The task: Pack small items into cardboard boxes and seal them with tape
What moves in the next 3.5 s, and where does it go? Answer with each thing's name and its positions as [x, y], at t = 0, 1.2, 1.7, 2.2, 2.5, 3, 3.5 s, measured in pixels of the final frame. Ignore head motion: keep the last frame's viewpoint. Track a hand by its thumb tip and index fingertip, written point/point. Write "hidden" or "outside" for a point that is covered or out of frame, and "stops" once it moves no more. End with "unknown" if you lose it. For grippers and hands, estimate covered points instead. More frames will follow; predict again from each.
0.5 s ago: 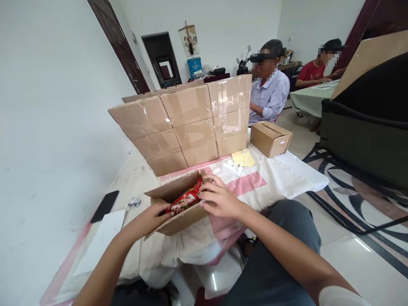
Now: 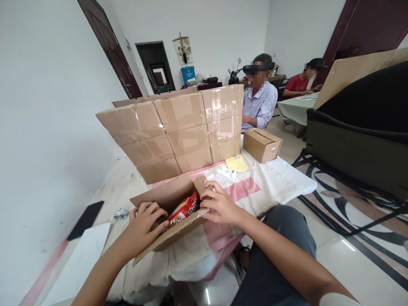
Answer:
left hand: [167, 222]/[167, 219] [146, 228]/[133, 208] [148, 229]/[151, 212] [150, 229]/[156, 221] stops
right hand: [199, 217]/[201, 211] [192, 210]/[197, 182] [191, 208]/[190, 191] [222, 169]/[222, 165] [229, 179]/[230, 172] [227, 169]/[229, 175] [227, 170]/[229, 171]

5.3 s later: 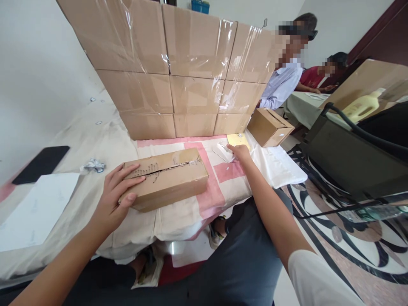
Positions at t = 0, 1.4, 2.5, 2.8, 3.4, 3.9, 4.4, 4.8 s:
left hand: [134, 189]/[144, 180] [134, 190]/[145, 180] [134, 190]/[144, 180] [134, 190]/[144, 180] [134, 189]/[143, 180] [135, 190]/[146, 180] [135, 190]/[144, 180] [140, 204]/[144, 191]

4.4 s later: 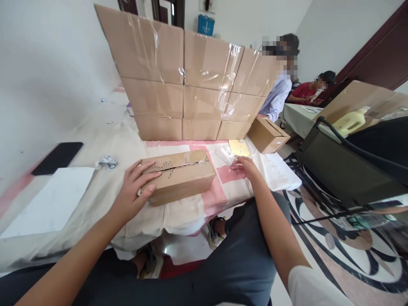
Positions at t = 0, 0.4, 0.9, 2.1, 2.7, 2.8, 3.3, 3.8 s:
small cardboard box with printed flaps: [178, 176] [176, 174] [176, 174] [169, 174] stops
left hand: [151, 184]/[159, 175] [162, 193]/[166, 181] [171, 213]/[172, 208] [147, 177]/[144, 179] [141, 172]/[141, 173] [141, 173]/[140, 175] [143, 168]/[140, 170] [146, 171]/[145, 171]
right hand: [234, 157]/[238, 160] [202, 185]/[199, 184] [180, 214]/[172, 218] [174, 172]/[171, 158] stops

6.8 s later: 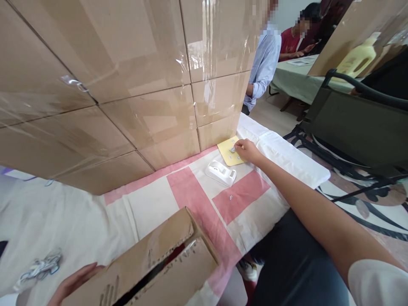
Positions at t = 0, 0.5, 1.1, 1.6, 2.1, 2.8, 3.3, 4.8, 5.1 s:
yellow paper sheet: [231, 151] [231, 151] [239, 150] [240, 151] [254, 150] stops
small white sticker: [233, 150] [233, 149] [233, 149] [236, 147] [237, 146] [239, 146] [236, 146] [237, 147] [225, 145]
right hand: [236, 147]/[234, 150] [237, 148]/[234, 149] [245, 146]/[240, 147] [241, 150]/[236, 146] [237, 146]/[237, 152] [243, 145]/[242, 147] [243, 146]/[241, 147] [247, 142]/[248, 144] [252, 139]/[253, 143]

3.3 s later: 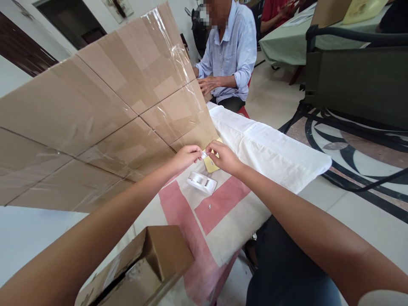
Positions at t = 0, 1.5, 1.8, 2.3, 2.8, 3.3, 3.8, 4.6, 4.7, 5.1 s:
yellow paper sheet: [212, 160] [212, 160] [212, 160] [217, 156] [217, 156] [216, 157] [218, 157] [218, 152] [217, 153] [216, 155]
small white sticker: [203, 155] [206, 155] [193, 156] [204, 150] [209, 151] [214, 152] [219, 153] [216, 148] stops
left hand: [204, 154]/[202, 158] [207, 160]/[203, 162] [195, 159]/[193, 162] [203, 155]/[206, 151] [216, 152]/[212, 152] [214, 151]/[209, 154] [218, 152]/[215, 152] [213, 147]/[213, 148] [211, 147]/[212, 149] [209, 148]/[210, 149]
right hand: [210, 153]/[207, 155] [218, 146]/[220, 148] [223, 143]/[225, 146] [224, 148]/[225, 151] [224, 158]/[223, 159] [225, 152]/[224, 156] [223, 154]/[223, 151] [222, 153]/[221, 149] [224, 155]/[220, 152] [220, 152]/[218, 153]

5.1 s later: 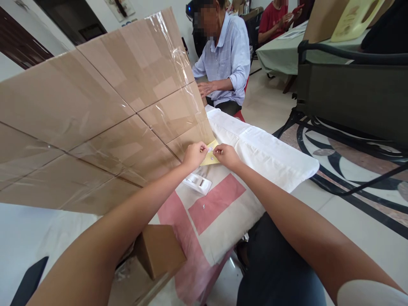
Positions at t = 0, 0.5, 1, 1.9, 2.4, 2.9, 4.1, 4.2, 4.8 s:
yellow paper sheet: [212, 155] [208, 159] [201, 160] stops
small white sticker: [210, 150] [203, 150] [206, 150] [205, 155] [205, 151] [198, 152] [194, 161] [193, 161] [192, 164]
left hand: [205, 148]/[206, 150] [201, 150]/[201, 153] [203, 153]/[203, 155] [203, 156]/[203, 162] [202, 154]/[204, 154] [199, 152]/[198, 159] [194, 159]/[191, 165] [194, 159]/[190, 165] [194, 161]/[190, 169]
right hand: [216, 153]/[214, 154] [216, 159]/[214, 162] [211, 151]/[209, 150] [208, 153]/[209, 158] [206, 153]/[208, 151] [200, 153]/[201, 153] [198, 160]/[197, 162] [198, 160]/[196, 163] [198, 162]/[197, 166]

